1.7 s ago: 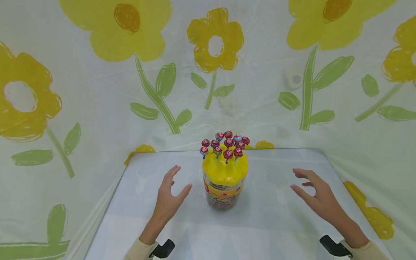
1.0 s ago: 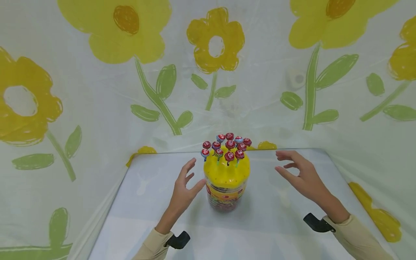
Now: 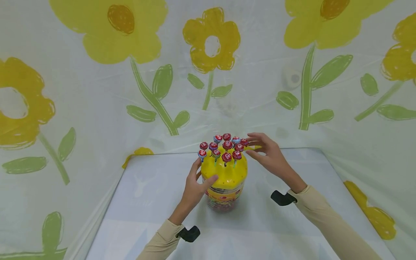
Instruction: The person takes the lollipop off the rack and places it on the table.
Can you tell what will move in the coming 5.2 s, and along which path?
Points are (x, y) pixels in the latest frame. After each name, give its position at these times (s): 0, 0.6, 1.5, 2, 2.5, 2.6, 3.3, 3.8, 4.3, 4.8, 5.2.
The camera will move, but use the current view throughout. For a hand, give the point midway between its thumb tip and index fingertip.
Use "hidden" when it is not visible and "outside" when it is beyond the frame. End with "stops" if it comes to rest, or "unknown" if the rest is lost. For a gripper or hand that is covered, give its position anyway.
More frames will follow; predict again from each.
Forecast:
red lollipop with yellow stick: (244, 143) (243, 142) (253, 139) (261, 144) (264, 149) (264, 151) (264, 163) (263, 169) (259, 176) (256, 180) (256, 181)
right hand: (247, 143) (242, 143) (252, 139) (260, 144) (262, 149) (263, 151) (262, 164) (261, 170) (257, 177) (255, 181) (255, 183)

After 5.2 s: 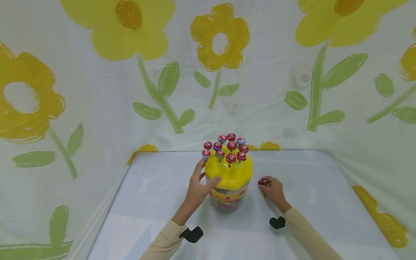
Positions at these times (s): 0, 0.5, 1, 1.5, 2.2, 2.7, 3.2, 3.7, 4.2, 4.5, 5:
red lollipop with green stick: (244, 148) (244, 148) (244, 148) (244, 148) (244, 148) (244, 148) (244, 148) (244, 148) (244, 148) (249, 144) (263, 140)
right hand: (260, 184) (263, 183) (267, 177) (270, 166) (267, 157) (264, 154) (258, 153) (249, 153) (244, 151) (247, 145) (262, 142)

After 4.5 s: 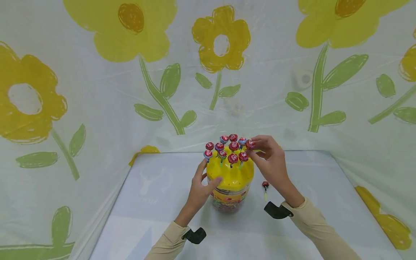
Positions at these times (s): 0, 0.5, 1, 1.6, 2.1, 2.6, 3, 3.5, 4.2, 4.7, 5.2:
red lollipop with green stick: (250, 144) (264, 140) (271, 152) (277, 165) (278, 174) (277, 180) (275, 182) stops
right hand: (249, 146) (263, 143) (270, 155) (276, 166) (277, 175) (276, 181) (274, 185) (276, 185) (272, 164) (262, 154) (248, 147)

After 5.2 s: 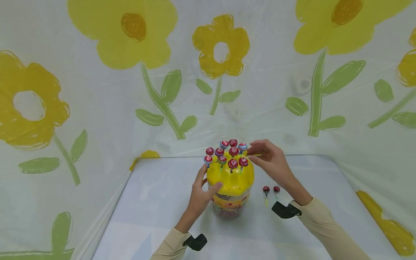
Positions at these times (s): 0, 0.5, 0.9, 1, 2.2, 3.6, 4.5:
blue lollipop with green stick: (242, 147) (242, 147) (242, 144) (243, 143) (264, 146) (283, 168) (287, 184)
right hand: (249, 151) (242, 148) (241, 145) (241, 145) (264, 147) (284, 170) (288, 185)

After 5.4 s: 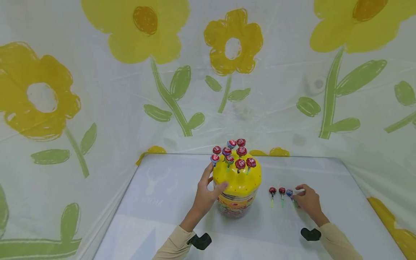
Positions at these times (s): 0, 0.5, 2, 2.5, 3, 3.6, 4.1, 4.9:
red lollipop with green stick: (251, 162) (251, 162) (251, 162) (251, 162) (251, 163) (263, 154) (278, 157) (296, 172)
right hand: (295, 194) (295, 180) (269, 166) (255, 165) (249, 164) (262, 156) (278, 160) (294, 173)

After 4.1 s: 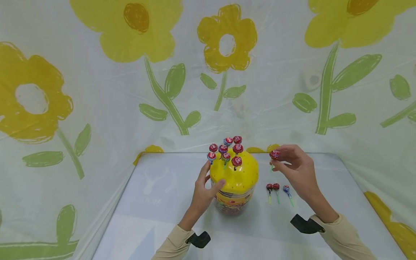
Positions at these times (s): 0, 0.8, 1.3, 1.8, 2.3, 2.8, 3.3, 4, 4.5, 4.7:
red lollipop with green stick: (274, 155) (292, 168) (297, 179) (299, 186) (296, 189) stops
right hand: (274, 157) (290, 170) (295, 179) (299, 188) (298, 192) (296, 185) (291, 170) (277, 159) (265, 153) (258, 150)

